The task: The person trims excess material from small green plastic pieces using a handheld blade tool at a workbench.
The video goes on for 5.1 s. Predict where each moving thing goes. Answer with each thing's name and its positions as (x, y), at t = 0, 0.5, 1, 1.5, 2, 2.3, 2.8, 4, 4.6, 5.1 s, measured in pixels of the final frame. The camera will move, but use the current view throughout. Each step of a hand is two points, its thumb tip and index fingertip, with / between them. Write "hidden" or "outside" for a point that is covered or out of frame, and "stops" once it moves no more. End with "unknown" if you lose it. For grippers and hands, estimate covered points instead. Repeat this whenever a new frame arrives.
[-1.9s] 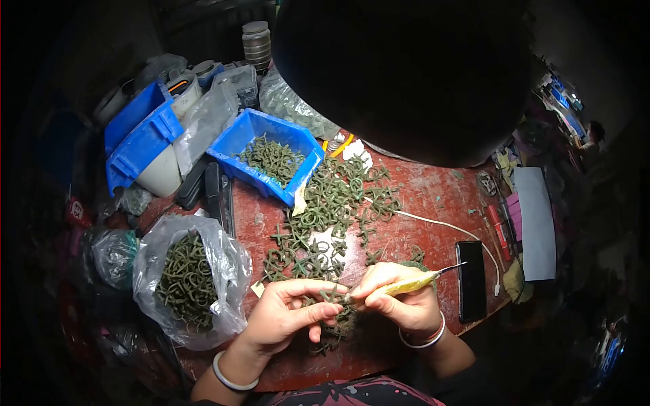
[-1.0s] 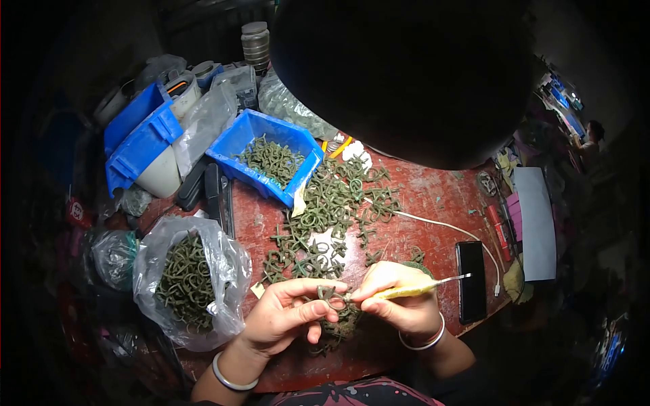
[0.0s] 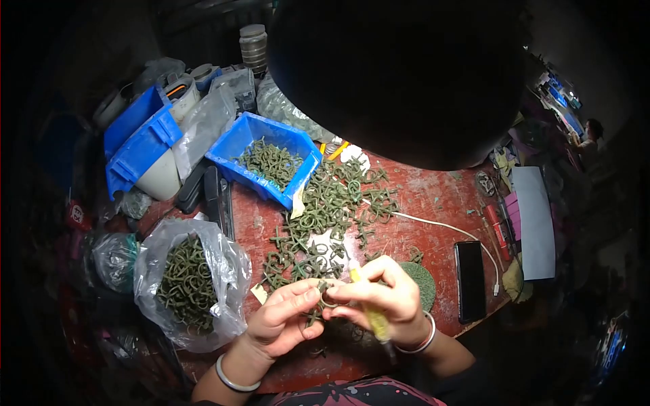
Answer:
yellow-handled blade tool: (373, 312) (380, 309) (403, 311) (382, 319) (382, 305) (378, 309) (408, 284) (386, 312) (389, 327) (406, 295)
small green plastic ring piece: (327, 293) (332, 296) (329, 293) (319, 291) (325, 290) (328, 293) (311, 285) (329, 291) (328, 293) (306, 290)
left hand: (311, 293)/(336, 285) (324, 302)/(332, 280) (321, 298)/(330, 287) (310, 294)/(319, 285) (312, 294)/(322, 285) (318, 299)/(327, 287) (306, 293)/(317, 270) (322, 299)/(322, 293) (318, 300)/(319, 294) (318, 295)/(319, 265)
right hand: (341, 310)/(338, 289) (341, 304)/(347, 294) (403, 332)/(361, 282) (342, 326)/(342, 299) (348, 289)/(347, 278) (345, 293)/(345, 286) (377, 258)/(374, 253) (350, 315)/(348, 288) (341, 326)/(341, 306) (363, 298)/(367, 276)

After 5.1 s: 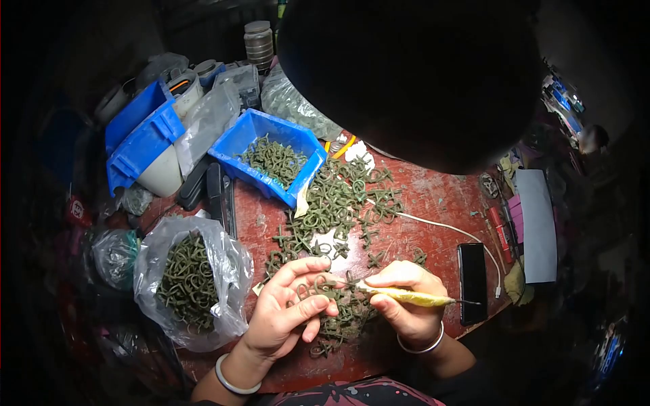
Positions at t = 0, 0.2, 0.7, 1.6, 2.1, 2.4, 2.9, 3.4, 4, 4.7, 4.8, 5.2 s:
yellow-handled blade tool: (411, 297) (393, 318) (391, 317) (400, 307) (400, 304) (394, 307) (407, 289) (407, 296) (385, 307) (415, 306) (415, 299) (403, 295)
small green plastic ring piece: (310, 291) (311, 291) (316, 292) (324, 291) (323, 288) (324, 287) (315, 280) (323, 289) (336, 304) (346, 297) (346, 298) (325, 287)
left hand: (322, 297)/(323, 266) (317, 298)/(325, 269) (318, 302)/(329, 270) (317, 302)/(329, 273) (313, 300)/(327, 273) (313, 300)/(325, 273) (316, 295)/(322, 272) (328, 306)/(328, 288) (345, 323)/(348, 302) (338, 307)/(347, 287) (340, 311)/(348, 289) (309, 287)/(333, 272)
right hand: (367, 300)/(372, 278) (355, 317)/(358, 294) (353, 321)/(357, 296) (364, 312)/(359, 293) (367, 308)/(364, 287) (363, 313)/(356, 289) (370, 292)/(372, 271) (368, 299)/(370, 283) (348, 303)/(347, 292) (374, 306)/(367, 302) (374, 298)/(367, 296) (369, 304)/(364, 278)

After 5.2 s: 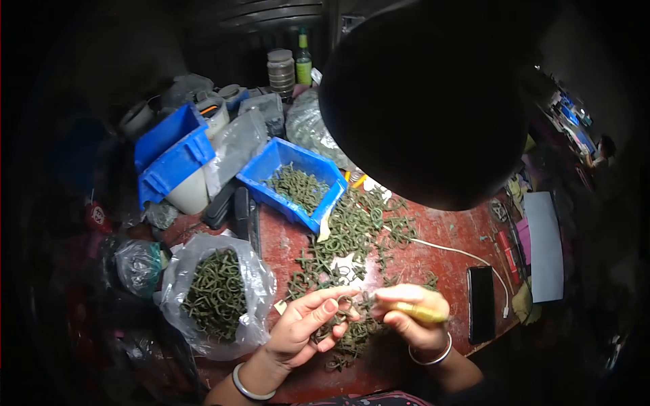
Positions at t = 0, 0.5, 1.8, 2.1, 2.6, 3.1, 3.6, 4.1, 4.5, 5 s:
yellow-handled blade tool: (414, 311) (407, 315) (412, 312) (416, 310) (415, 316) (417, 308) (413, 315) (415, 306) (417, 303) (426, 319)
left hand: (332, 303)/(352, 291) (324, 295)/(349, 293) (349, 318)/(350, 296) (347, 314)/(347, 294) (351, 321)/(352, 296) (339, 314)/(354, 297) (332, 308)/(349, 299) (343, 317)/(351, 299) (334, 311)/(347, 296) (338, 300)/(349, 281)
right hand: (385, 318)/(381, 295) (371, 317)/(373, 302) (376, 321)/(375, 307) (378, 314)/(378, 302) (380, 321)/(377, 307) (381, 320)/(380, 306) (379, 316)/(378, 304) (382, 317)/(379, 307) (385, 313)/(380, 300) (363, 307)/(359, 296)

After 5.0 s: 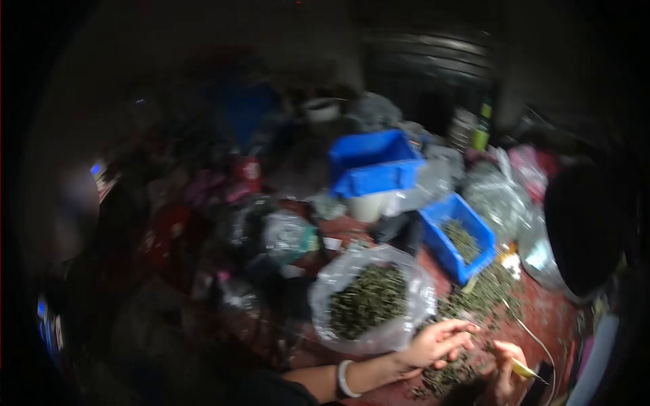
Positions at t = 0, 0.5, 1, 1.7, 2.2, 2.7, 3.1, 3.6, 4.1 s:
yellow-handled blade tool: (521, 369) hidden hidden (506, 361) (511, 359) (512, 359) (509, 364) (506, 364) (503, 366)
left hand: (466, 339)/(476, 329) (467, 357)/(478, 342) (469, 367)/(482, 343) (466, 356)/(473, 344) (466, 352)/(473, 342) (465, 352)/(473, 343) (468, 356)/(475, 341) (458, 355)/(473, 344) (456, 350)/(473, 339)
right hand: (488, 347)/(487, 340) (388, 314)/(386, 306) (378, 309)/(377, 302) (484, 360)/(486, 355) (490, 359)/(491, 352) (490, 359)/(491, 355) (486, 365)/(489, 356) (485, 364)/(485, 356) (482, 366)/(483, 355)

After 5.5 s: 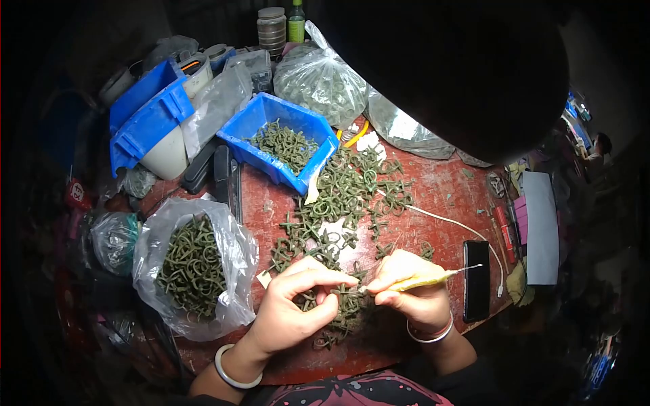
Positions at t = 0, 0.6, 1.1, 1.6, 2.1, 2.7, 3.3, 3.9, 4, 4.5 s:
yellow-handled blade tool: (416, 281) (401, 296) (403, 298) (427, 280) (429, 289) (431, 281) (428, 292) (393, 295) (390, 301) (412, 282)
small green plastic ring piece: (345, 292) (349, 286) (350, 287) (355, 291) (346, 284) (344, 283) (338, 278) (350, 284) (346, 286) (334, 287)
left hand: (331, 297)/(349, 284) (342, 299)/(350, 267) (348, 308)/(352, 271) (349, 313)/(356, 280) (347, 305)/(350, 270) (346, 303)/(347, 265) (339, 296)/(341, 260) (342, 295)/(350, 268) (340, 293)/(349, 270) (329, 293)/(344, 269)
right hand: (374, 299)/(373, 285) (365, 290)/(366, 278) (366, 293)/(370, 276) (387, 291)/(380, 289) (389, 297)/(387, 285) (394, 293)/(388, 282) (384, 306)/(377, 291) (366, 286)/(368, 273) (362, 291)/(364, 276) (393, 288)/(380, 273)

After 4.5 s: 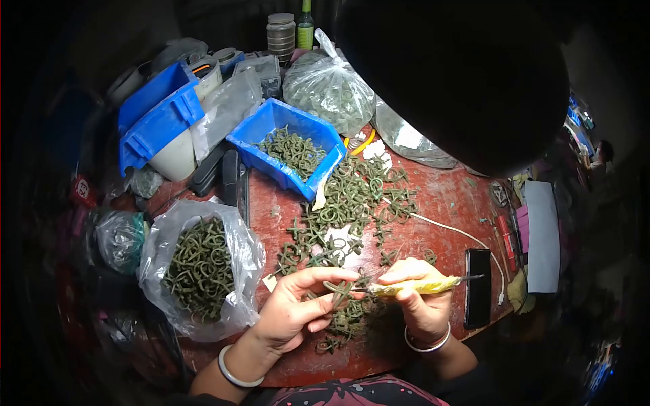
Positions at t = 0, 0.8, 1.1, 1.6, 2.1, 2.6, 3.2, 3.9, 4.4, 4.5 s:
yellow-handled blade tool: (416, 287) (408, 309) (410, 312) (401, 301) (404, 302) (431, 291) (424, 288) (421, 295) (396, 302) (392, 302)
small green plastic ring piece: (340, 291) (334, 291) (330, 290) (352, 305) (358, 289) (348, 289) stops
left hand: (336, 297)/(350, 275) (327, 302)/(353, 281) (323, 301)/(349, 280) (331, 310)/(355, 296) (354, 309)/(357, 272) (349, 305)/(355, 278) (346, 299)/(353, 278) (344, 298)/(351, 275) (335, 293)/(345, 273) (335, 297)/(348, 275)
right hand: (398, 293)/(385, 278) (374, 317)/(371, 297) (373, 319)/(370, 299) (368, 300)/(369, 289) (370, 297)/(376, 287) (404, 293)/(395, 279) (394, 295)/(383, 288) (378, 300)/(377, 283) (365, 292)/(365, 279) (359, 297)/(361, 285)

